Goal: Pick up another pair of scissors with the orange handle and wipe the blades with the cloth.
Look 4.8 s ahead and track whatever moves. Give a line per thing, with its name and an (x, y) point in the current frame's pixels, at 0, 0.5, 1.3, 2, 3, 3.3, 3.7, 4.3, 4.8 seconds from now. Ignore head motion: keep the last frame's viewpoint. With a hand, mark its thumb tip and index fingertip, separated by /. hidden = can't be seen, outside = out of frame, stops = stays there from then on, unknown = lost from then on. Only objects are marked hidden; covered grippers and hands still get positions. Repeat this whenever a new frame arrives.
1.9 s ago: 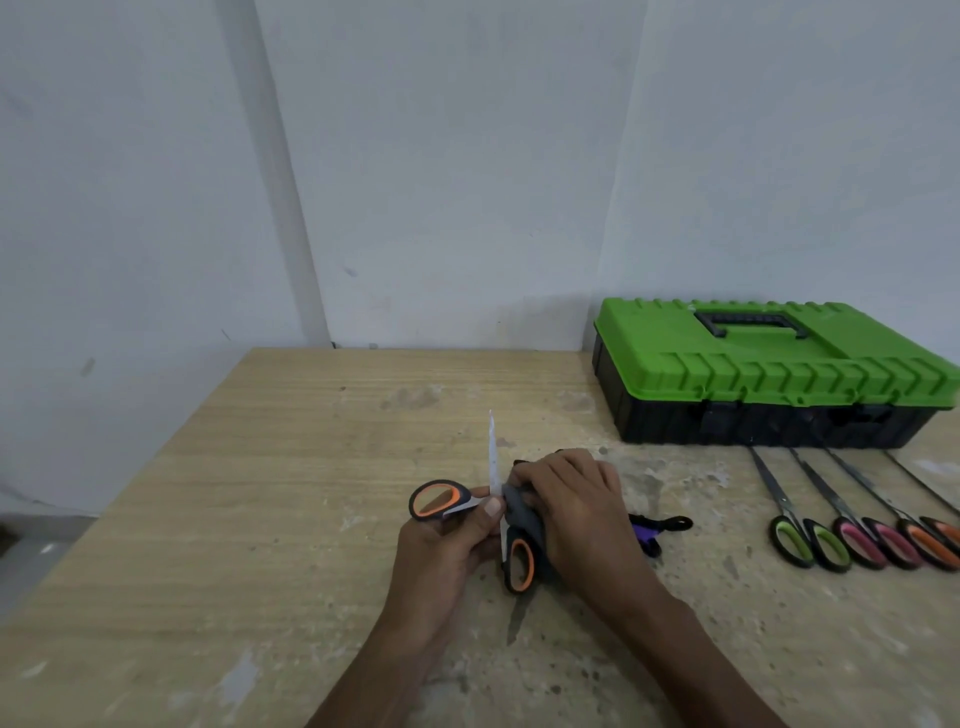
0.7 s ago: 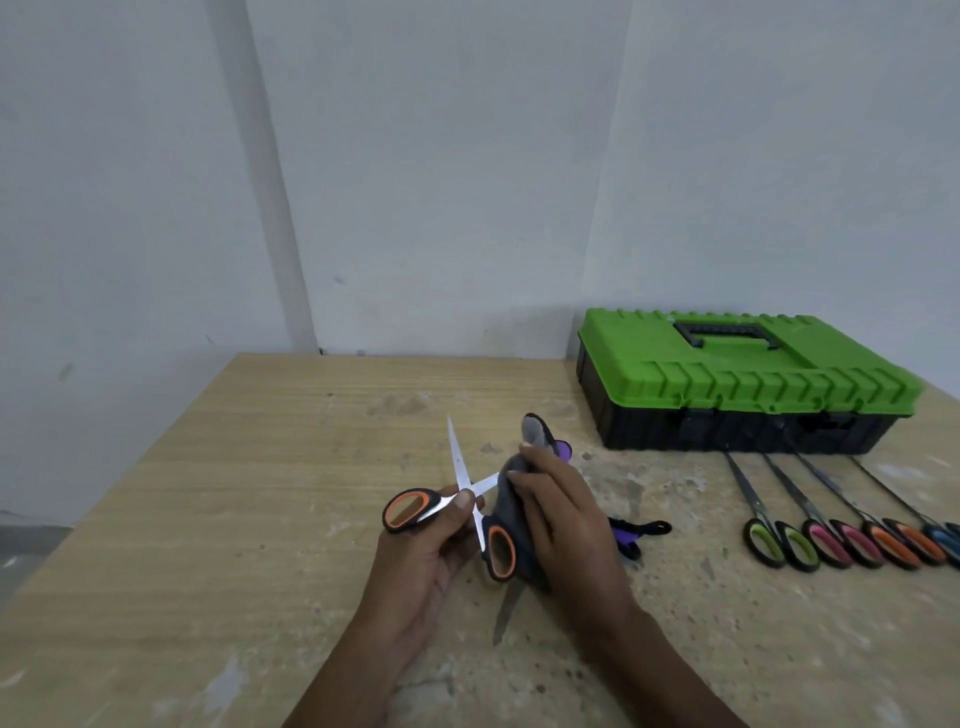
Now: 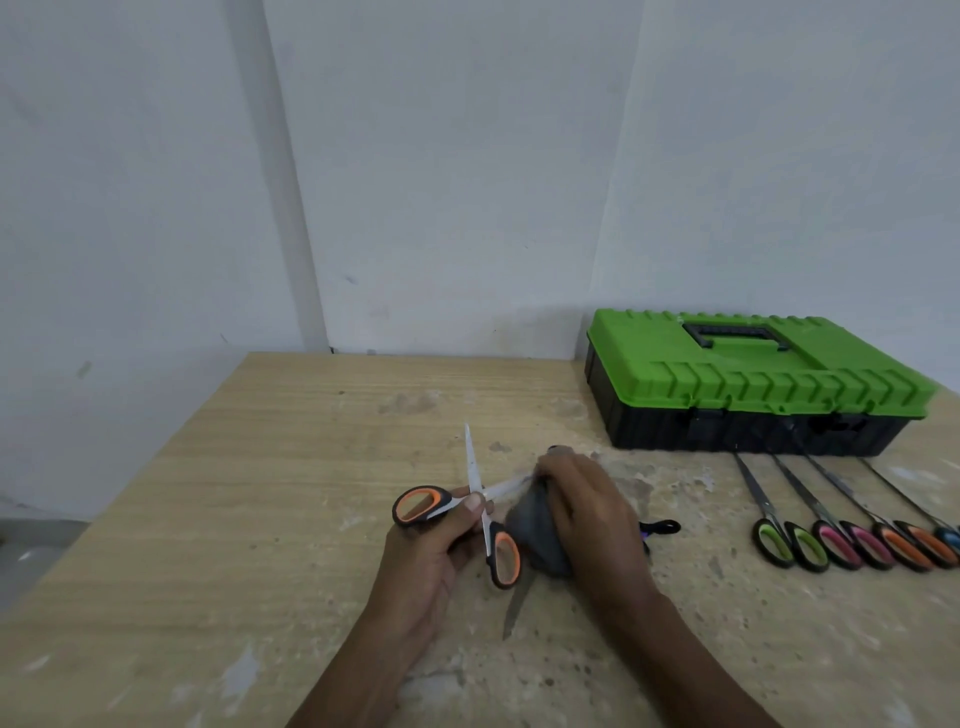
gray and purple cloth: (537, 522) (534, 521) (533, 530) (535, 520) (503, 458) (518, 482) (536, 458) (515, 473) (522, 511)
left hand: (477, 503)/(485, 503) (476, 500)/(484, 499) (484, 495)/(492, 490) (498, 498)/(500, 502) (483, 499)/(489, 498) (486, 501)/(493, 500) (492, 501)/(497, 500) (488, 499)/(497, 500) (494, 506)/(505, 510)
right hand: (549, 483)/(542, 483) (551, 472)/(542, 461) (524, 486)/(510, 480) (531, 469)/(527, 479) (510, 496)/(496, 473) (514, 497)/(505, 482) (540, 487)/(524, 473) (515, 501)/(502, 480) (537, 482)/(524, 471)

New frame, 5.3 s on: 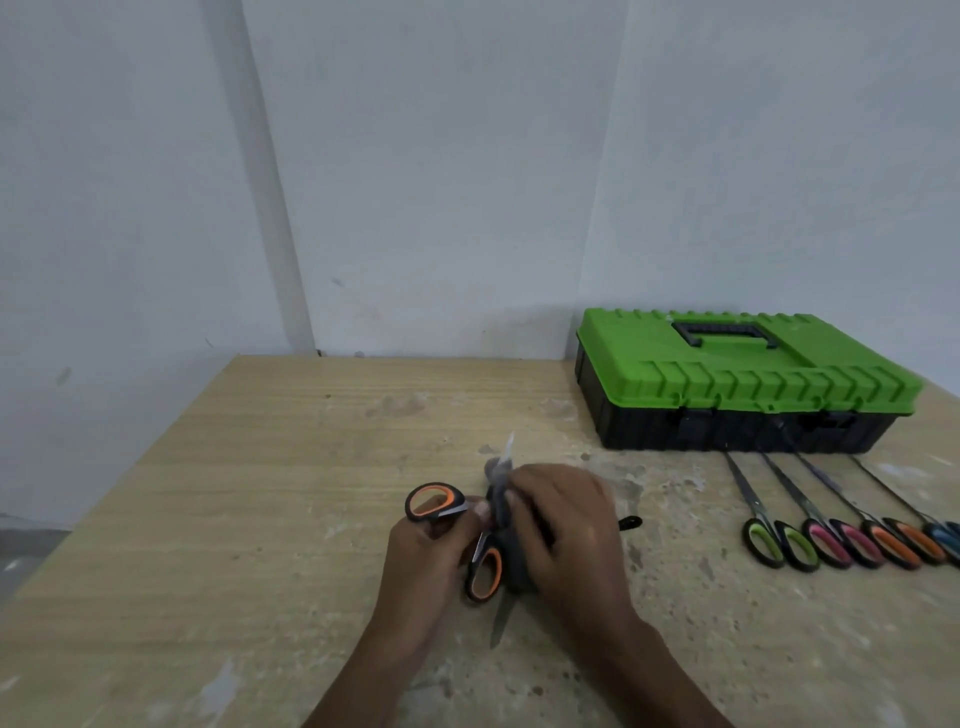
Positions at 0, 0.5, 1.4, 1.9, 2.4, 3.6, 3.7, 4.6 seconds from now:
orange and black handled scissors: (487, 510) (492, 512) (482, 508) (487, 507) (497, 510) (467, 494) (472, 496) (452, 481)
gray and purple cloth: (507, 522) (512, 523) (513, 512) (519, 518) (535, 515) (573, 490) (556, 491) (545, 508)
left hand: (484, 508)/(493, 518) (488, 511)/(494, 514) (475, 508)/(489, 506) (477, 505)/(495, 512) (490, 508)/(496, 514) (462, 495)/(476, 504) (464, 498)/(480, 504) (443, 486)/(460, 502)
right hand: (515, 495)/(505, 483) (522, 489)/(511, 473) (501, 514)/(488, 509) (543, 483)/(532, 471) (560, 465)/(549, 450) (633, 451)/(620, 435) (603, 461)/(590, 441) (585, 473)/(567, 464)

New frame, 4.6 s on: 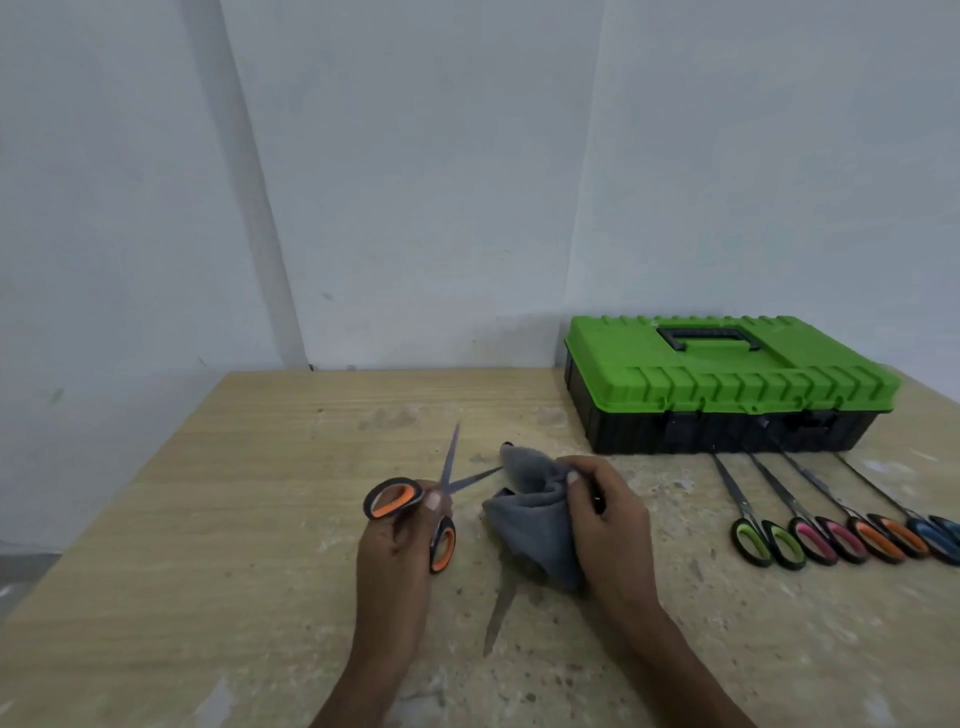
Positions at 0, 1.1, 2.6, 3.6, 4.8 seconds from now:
orange and black handled scissors: (442, 491) (463, 506) (485, 520) (482, 518) (474, 513)
gray and purple cloth: (535, 515) (560, 505) (537, 514) (534, 521) (522, 510)
left hand: (434, 495)/(451, 511) (453, 520)/(468, 511) (479, 528)/(489, 515) (478, 526)/(489, 517) (474, 525)/(474, 517)
right hand: (573, 479)/(556, 470) (602, 469)/(586, 459) (566, 479)/(549, 455) (560, 490)/(541, 466) (545, 498)/(524, 477)

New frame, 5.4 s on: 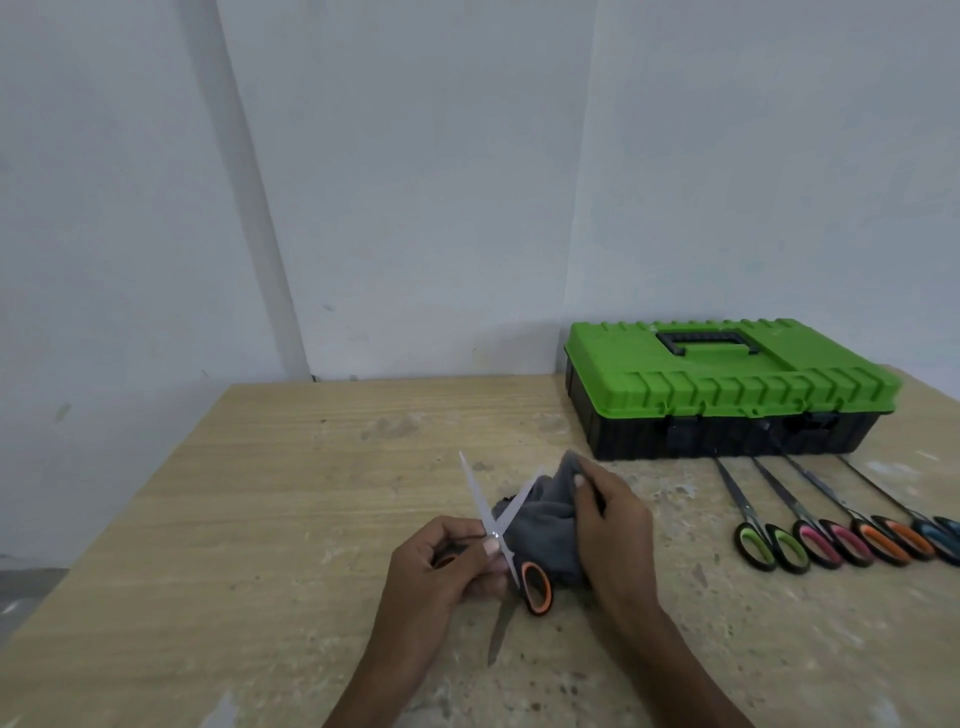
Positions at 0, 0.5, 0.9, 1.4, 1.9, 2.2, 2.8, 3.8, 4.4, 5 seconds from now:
orange and black handled scissors: (495, 534) (490, 534) (476, 523) (495, 543) (507, 545) (480, 546) (485, 537) (494, 539) (499, 540) (495, 552)
gray and purple cloth: (547, 525) (528, 517) (600, 502) (513, 478) (521, 507) (499, 487) (512, 507) (550, 522) (616, 489) (567, 500)
right hand: (583, 479)/(574, 452) (543, 501)/(518, 480) (662, 457)/(651, 428) (497, 523)/(479, 499) (542, 483)/(524, 460) (484, 538)/(465, 518) (529, 531)/(527, 545) (587, 480)/(566, 462) (689, 448)/(676, 432) (482, 493)/(467, 485)

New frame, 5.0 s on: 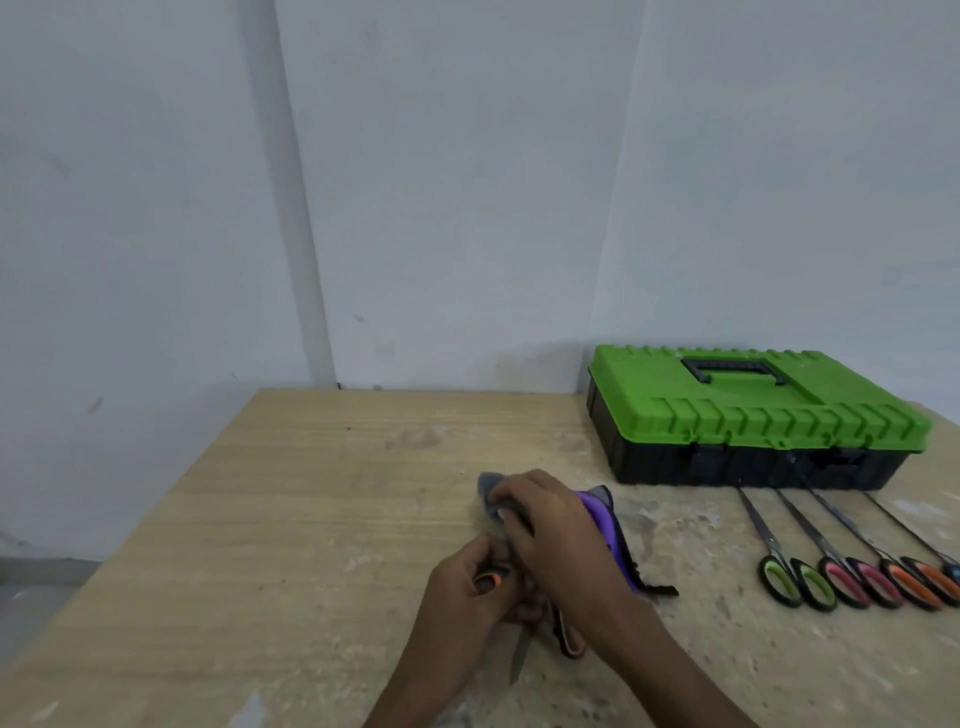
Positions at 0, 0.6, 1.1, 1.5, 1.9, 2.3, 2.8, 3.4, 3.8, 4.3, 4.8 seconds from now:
orange and black handled scissors: (519, 570) (532, 568) (532, 570) (503, 560) (515, 562) (517, 565) (516, 565) (513, 565) (502, 553) (502, 549) (485, 527)
gray and purple cloth: (593, 522) (523, 511) (578, 504) (539, 505) (549, 508) (556, 510) (595, 529) (565, 512) (568, 530) stops
left hand: (520, 573)/(521, 571) (522, 568)/(524, 566) (525, 577)/(523, 577) (505, 566)/(505, 569) (517, 575)/(515, 571) (516, 578)/(511, 575) (512, 577)/(505, 579) (509, 578)/(503, 580) (500, 568)/(494, 565) (497, 567)/(493, 565) (475, 534)/(501, 530)
right hand: (508, 511)/(493, 502) (519, 508)/(502, 481) (608, 492)/(591, 470) (509, 558)/(499, 528) (529, 553)/(520, 551) (538, 553)/(526, 546) (630, 518)/(616, 511) (551, 545)/(537, 524) (589, 533)/(576, 516) (595, 521)/(586, 497) (588, 527)/(579, 500)

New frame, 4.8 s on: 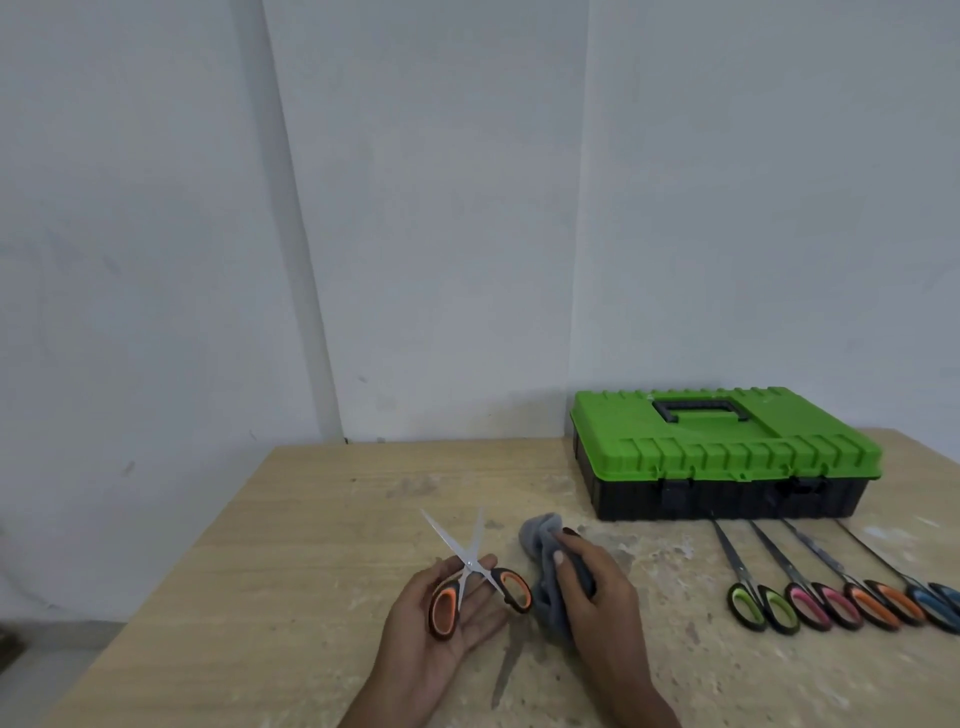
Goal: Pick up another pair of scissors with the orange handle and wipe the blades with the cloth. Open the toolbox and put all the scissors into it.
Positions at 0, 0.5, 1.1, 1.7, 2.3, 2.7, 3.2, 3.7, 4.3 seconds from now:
orange and black handled scissors: (471, 564) (483, 550) (519, 538) (658, 558) (688, 583) (681, 564) stops
gray and purple cloth: (549, 567) (546, 555) (540, 612) (540, 601) (530, 590) (556, 588) stops
left hand: (457, 569)/(481, 565) (478, 542)/(485, 537) (508, 559)/(507, 529) (584, 570)/(593, 557) (590, 578)/(602, 569) (660, 476)/(663, 437) (658, 486)/(666, 434) (657, 494)/(660, 444) (641, 432)/(656, 410)
right hand: (561, 560)/(551, 535) (492, 593)/(497, 534) (548, 563)/(536, 546) (645, 603)/(675, 593) (678, 620)/(710, 616) (677, 576)/(700, 560) (665, 579)/(681, 582) (677, 595)/(682, 592) (678, 595)/(677, 592)

